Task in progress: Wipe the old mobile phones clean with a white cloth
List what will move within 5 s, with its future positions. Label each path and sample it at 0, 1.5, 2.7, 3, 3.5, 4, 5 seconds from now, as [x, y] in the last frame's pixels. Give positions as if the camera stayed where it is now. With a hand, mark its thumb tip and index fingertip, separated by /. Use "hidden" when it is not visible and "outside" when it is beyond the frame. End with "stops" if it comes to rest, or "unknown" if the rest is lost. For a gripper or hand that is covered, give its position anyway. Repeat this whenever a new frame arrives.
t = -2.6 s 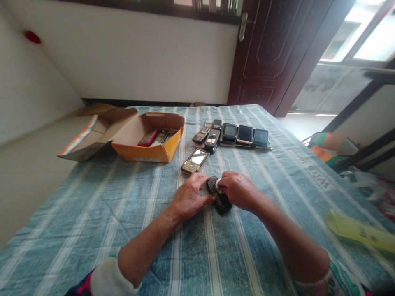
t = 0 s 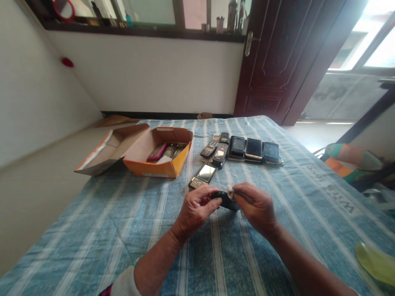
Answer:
black mobile phone: [225, 201] [217, 203] [218, 197] [215, 198] [220, 195] [216, 192] [213, 168]
white cloth: [230, 192] [225, 193] [231, 186] [220, 191] [234, 185] [223, 185] [221, 164]
left hand: [221, 202]/[221, 196] [220, 207]/[222, 204] [216, 201]/[217, 200] [216, 200]/[219, 201] [215, 199]/[218, 198] [215, 194]/[218, 193] [214, 171]/[216, 170]
right hand: [235, 195]/[231, 195] [231, 200]/[223, 198] [236, 192]/[227, 193] [226, 199]/[216, 197] [240, 189]/[231, 190] [229, 190]/[221, 192] [224, 166]/[219, 168]

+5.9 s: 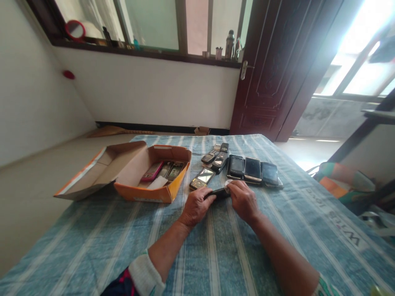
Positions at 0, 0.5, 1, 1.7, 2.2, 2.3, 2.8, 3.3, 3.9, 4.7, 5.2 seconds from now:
white cloth: [228, 185] [229, 183] [230, 184] [229, 188] [229, 188] [230, 188] [231, 190] [232, 192] [233, 193] [234, 190] [228, 186]
right hand: [231, 188]/[225, 189] [233, 187]/[225, 187] [234, 186]/[227, 186] [229, 187]/[226, 185] [231, 187]/[226, 185] [231, 187]/[226, 186] [233, 188]/[227, 185] [233, 188]/[227, 184] [231, 186]/[227, 182] [236, 183]/[230, 181] [231, 187]/[225, 188]

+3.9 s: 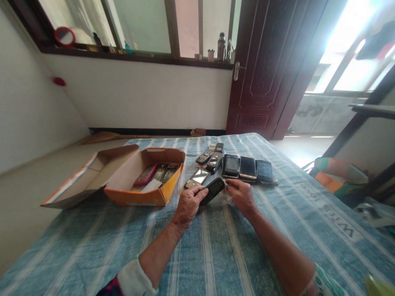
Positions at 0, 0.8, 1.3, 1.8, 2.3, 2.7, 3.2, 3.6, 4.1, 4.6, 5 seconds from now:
black mobile phone: [212, 191] [213, 191] [214, 197] [217, 201] [209, 203] [215, 201] [210, 203] [211, 202] [213, 201] stops
white cloth: [228, 193] [229, 189] [222, 186] [225, 190] [213, 196] [223, 191] [213, 197] [213, 198] [218, 194] [225, 188] [219, 187]
left hand: [209, 190]/[210, 193] [210, 194]/[211, 193] [214, 200]/[215, 202] [214, 212]/[217, 205] [215, 209]/[207, 182] [213, 211]/[207, 182] [214, 209]/[207, 183] [212, 210]/[210, 189] [211, 211]/[210, 192] [212, 208]/[210, 191] [213, 203]/[211, 195]
right hand: [226, 186]/[222, 182] [231, 183]/[225, 181] [225, 187]/[220, 188] [228, 188]/[221, 189] [215, 201]/[212, 206] [227, 193]/[222, 197] [216, 201]/[213, 205] [217, 199]/[214, 204] [222, 195]/[217, 198] [227, 188]/[222, 190] [222, 190]/[215, 191]

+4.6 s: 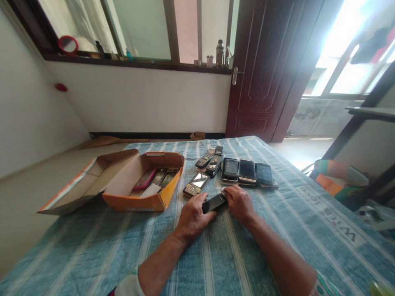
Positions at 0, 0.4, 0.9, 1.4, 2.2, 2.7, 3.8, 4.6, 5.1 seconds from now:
white cloth: [225, 192] [218, 191] [224, 191] [227, 192] [224, 193] [224, 195] [224, 195] [224, 193] [217, 196]
right hand: [227, 192]/[222, 194] [222, 194]/[215, 195] [227, 190]/[221, 189] [228, 190]/[223, 190] [227, 194]/[222, 195] [226, 194]/[222, 195] [226, 194]/[221, 195] [226, 194]/[221, 194] [222, 197]/[214, 197]

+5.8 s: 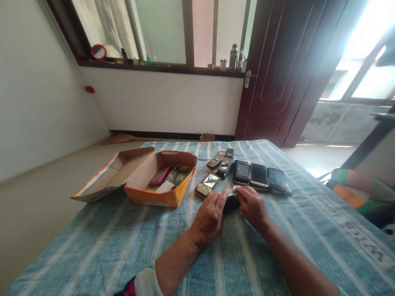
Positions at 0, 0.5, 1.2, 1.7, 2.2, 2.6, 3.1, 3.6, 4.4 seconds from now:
black mobile phone: [230, 204] [230, 204] [228, 203] [226, 199] [221, 199] [222, 196] stops
white cloth: [236, 191] [238, 193] [240, 198] [242, 201] [242, 201] [241, 200] [242, 202] stops
left hand: [219, 210]/[229, 191] [217, 211]/[229, 192] [219, 213]/[225, 194] [222, 204]/[221, 197] [216, 192]/[216, 201] [215, 191]/[219, 197] [221, 210]/[223, 196] [219, 207]/[217, 193] [164, 175]/[164, 173]

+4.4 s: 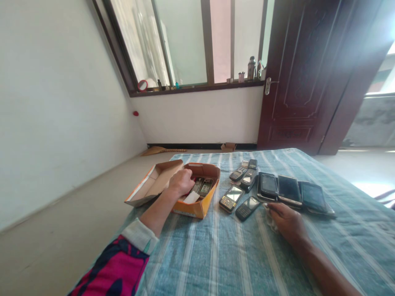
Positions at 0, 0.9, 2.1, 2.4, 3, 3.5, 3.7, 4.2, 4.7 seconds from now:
white cloth: [270, 219] [271, 218] [270, 218] [271, 218] [270, 215] [265, 214] [265, 217] [266, 222] [256, 229]
pink mobile phone: hidden [193, 179] [191, 168] [195, 165] [244, 209] [253, 230] [252, 235] [249, 237] [245, 237]
left hand: [192, 183]/[192, 181] [192, 187]/[190, 181] [184, 168]/[185, 170] [187, 164]/[190, 166] [231, 214]/[234, 208] [235, 245]/[244, 232] [235, 251]/[245, 240] [237, 251]/[237, 229] [238, 252]/[237, 229]
right hand: [270, 209]/[264, 208] [271, 210]/[265, 208] [271, 210]/[264, 208] [271, 210]/[264, 209] [271, 203]/[267, 200] [264, 207]/[259, 204] [264, 209]/[259, 205] [265, 213]/[260, 209] [266, 244]/[251, 232]

